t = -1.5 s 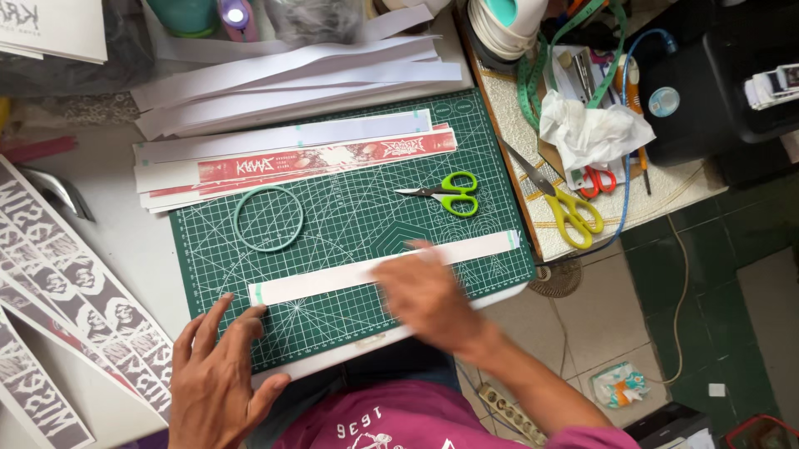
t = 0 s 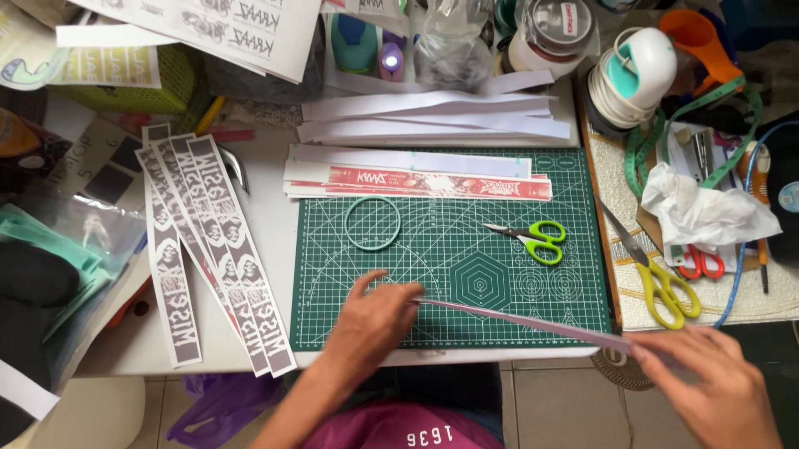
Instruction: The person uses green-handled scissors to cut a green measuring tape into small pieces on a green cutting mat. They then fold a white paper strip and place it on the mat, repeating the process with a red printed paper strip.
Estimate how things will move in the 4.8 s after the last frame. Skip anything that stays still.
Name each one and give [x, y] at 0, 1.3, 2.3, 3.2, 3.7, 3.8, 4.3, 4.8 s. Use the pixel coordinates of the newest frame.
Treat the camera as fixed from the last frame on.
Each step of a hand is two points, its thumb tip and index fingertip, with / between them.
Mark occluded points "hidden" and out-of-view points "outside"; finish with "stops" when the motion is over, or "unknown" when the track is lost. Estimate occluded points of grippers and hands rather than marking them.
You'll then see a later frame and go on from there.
white paper strip with taped ends: [518, 321] [415, 154] stops
red printed paper strip: [424, 183] [424, 183] [424, 183] [414, 184] [407, 185] [396, 208] [448, 298] [428, 298]
left hand: [415, 306]/[417, 289] [314, 143]/[292, 129] [396, 285]/[384, 264] [402, 307]/[382, 261] [389, 277]/[359, 230] [392, 262]/[370, 209] [370, 295]/[378, 228] [382, 336]/[360, 292]
right hand: [643, 358]/[642, 336] [503, 153]/[525, 139] [495, 204]/[498, 189] [494, 200]/[500, 177] [491, 209]/[493, 195] [483, 243]/[482, 228] [544, 302]/[538, 289] [563, 332]/[570, 307]

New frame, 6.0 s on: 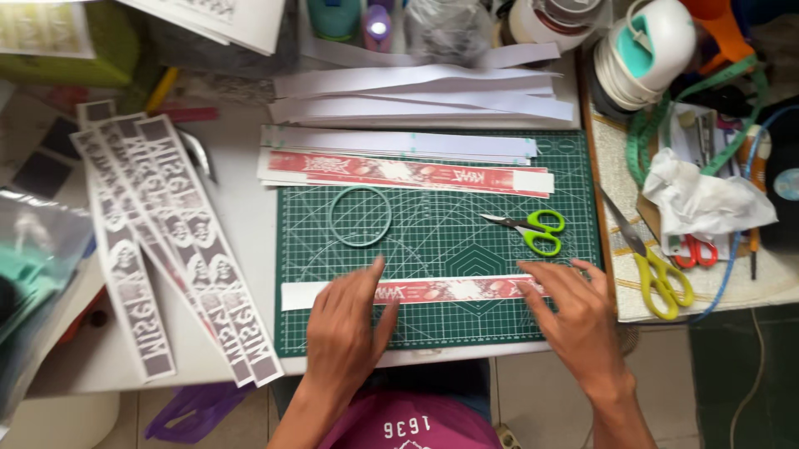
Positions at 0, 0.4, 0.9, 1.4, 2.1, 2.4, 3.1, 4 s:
thin green tape roll: [360, 216] [354, 210] [406, 255] [418, 272] [418, 283] [416, 297] [440, 336] [437, 372]
left hand: [391, 302]/[375, 260] [370, 237]/[379, 183] [408, 286]/[377, 229] [422, 313]/[408, 264] [423, 325]/[416, 272] [427, 329]/[405, 262] [447, 375]/[433, 281] [434, 403]/[450, 316]
right hand: [521, 287]/[524, 265] [477, 310]/[475, 287] [468, 297]/[464, 278] [440, 308]/[447, 255] [451, 293]/[454, 283] [445, 300]/[455, 282] [448, 303]/[452, 289] [455, 316]/[450, 296]

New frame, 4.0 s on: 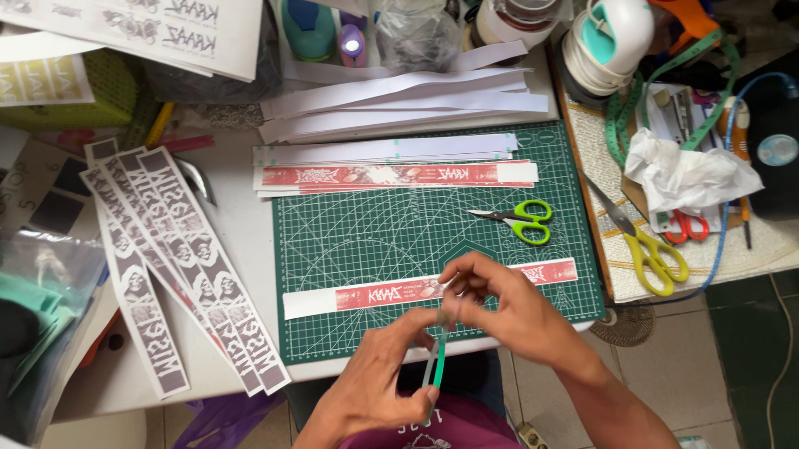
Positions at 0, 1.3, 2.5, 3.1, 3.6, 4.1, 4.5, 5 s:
thin green tape roll: [436, 364] [403, 385] [411, 361] [418, 356] [426, 354] [418, 366] [419, 381] [404, 374]
small green-handled scissors: [517, 220] [501, 345] [513, 316] [461, 304] [456, 301] [456, 299] [465, 302] [487, 353]
left hand: [436, 395]/[447, 311] [405, 389]/[423, 311] [410, 387]/[410, 277] [419, 387]/[416, 274] [428, 387]/[411, 274] [424, 388]/[400, 275] [425, 405]/[396, 287] [402, 402]/[375, 278]
right hand: [450, 310]/[445, 291] [523, 393]/[477, 338] [521, 373]/[478, 327] [435, 321]/[438, 299] [430, 317]/[440, 296] [431, 312]/[436, 290] [440, 328]/[439, 287] [496, 402]/[471, 362]

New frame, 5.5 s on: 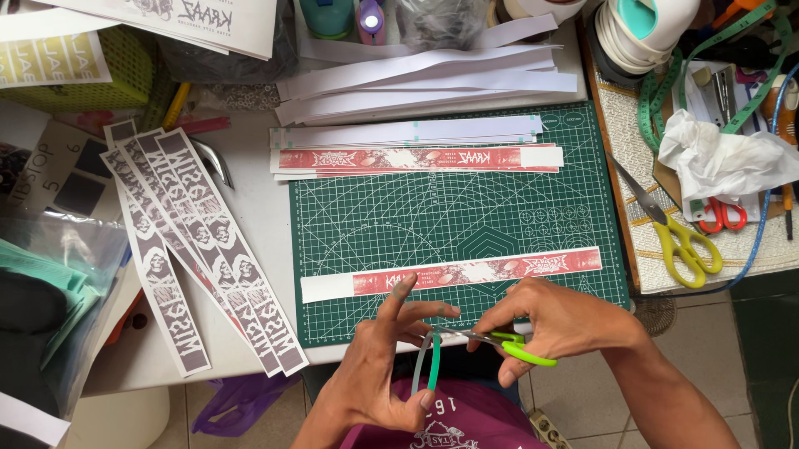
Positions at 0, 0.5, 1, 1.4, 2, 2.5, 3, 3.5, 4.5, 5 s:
thin green tape roll: [427, 367] [426, 366] [425, 352] [428, 346] [441, 342] [437, 346] [440, 358] [424, 360] [427, 365] [424, 343]
small green-handled scissors: [502, 344] [503, 339] [513, 308] [476, 309] [474, 308] [484, 297] [483, 295] [508, 350] [501, 345] [495, 320]
left hand: [429, 392]/[407, 269] [432, 391]/[409, 269] [434, 379]/[386, 273] [444, 376]/[404, 287] [458, 377]/[403, 280] [445, 374]/[417, 290] [445, 389]/[408, 296] [420, 395]/[383, 290] [429, 399]/[396, 290] [439, 378]/[392, 289]
right hand: [508, 394]/[479, 345] [504, 384]/[475, 342] [484, 349]/[471, 306] [447, 334]/[443, 296] [444, 319]/[453, 297] [451, 309]/[462, 285] [449, 318]/[456, 280] [512, 407]/[486, 359] [504, 395]/[478, 353] [459, 346]/[453, 302]

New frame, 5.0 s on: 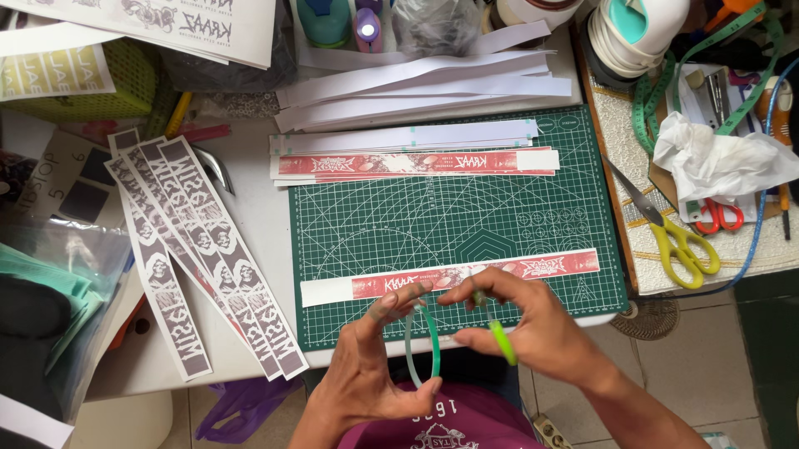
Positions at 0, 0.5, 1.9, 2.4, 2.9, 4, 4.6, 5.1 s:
thin green tape roll: [422, 345] [421, 341] [432, 339] [433, 351] [422, 364] stops
small green-handled scissors: [492, 322] [471, 328] [470, 304] [467, 295] [504, 310] [487, 340] [485, 339] [495, 335]
left hand: [438, 380]/[389, 292] [443, 375]/[397, 294] [434, 365]/[429, 289] [434, 373]/[440, 299] [418, 372]/[428, 305] [418, 370]/[426, 297] [418, 372]/[428, 301] [412, 373]/[429, 299]
right hand: [457, 348]/[450, 304] [439, 342]/[441, 310] [446, 315]/[454, 278] [440, 314]/[445, 266] [476, 348]/[465, 297] [476, 383]/[467, 345] [475, 382]/[461, 347] [488, 377]/[468, 337]

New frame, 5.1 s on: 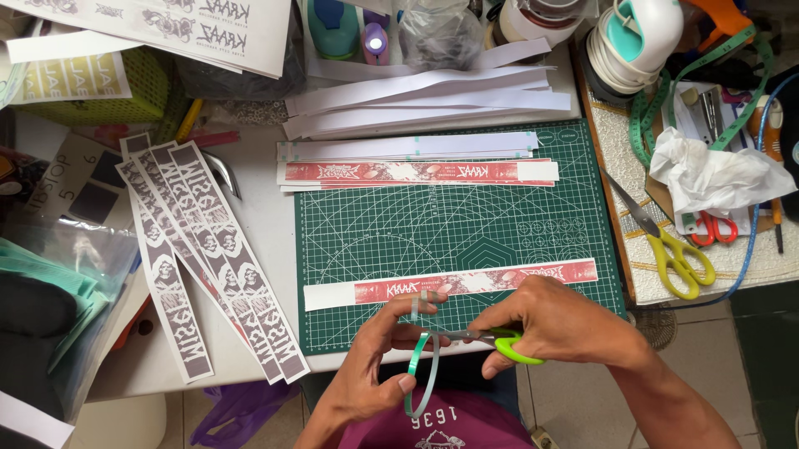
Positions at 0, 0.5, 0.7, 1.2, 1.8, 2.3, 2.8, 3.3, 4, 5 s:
thin green tape roll: [422, 373] [406, 366] [400, 358] [398, 338] [415, 347] [431, 354] [382, 303] [370, 239] [360, 230] [360, 230]
small green-handled scissors: [496, 342] [528, 268] [536, 241] [512, 232] [486, 209] stops
left hand: [414, 377]/[430, 305] [396, 360]/[407, 283] [383, 353]/[397, 269] [377, 326]/[382, 224] [404, 336]/[394, 222] [423, 349]/[416, 244] [404, 323]/[357, 243] [389, 251]/[372, 184] [461, 298]/[444, 239] [451, 300]/[410, 245]
right hand: [488, 383]/[468, 343] [511, 283]/[528, 245] [533, 245]/[553, 229] [510, 237]/[532, 235] [475, 235]/[467, 224] [438, 251]/[447, 226] [482, 264]/[476, 239] [483, 262]/[476, 250] [486, 289]/[503, 285] [474, 295]/[473, 256]

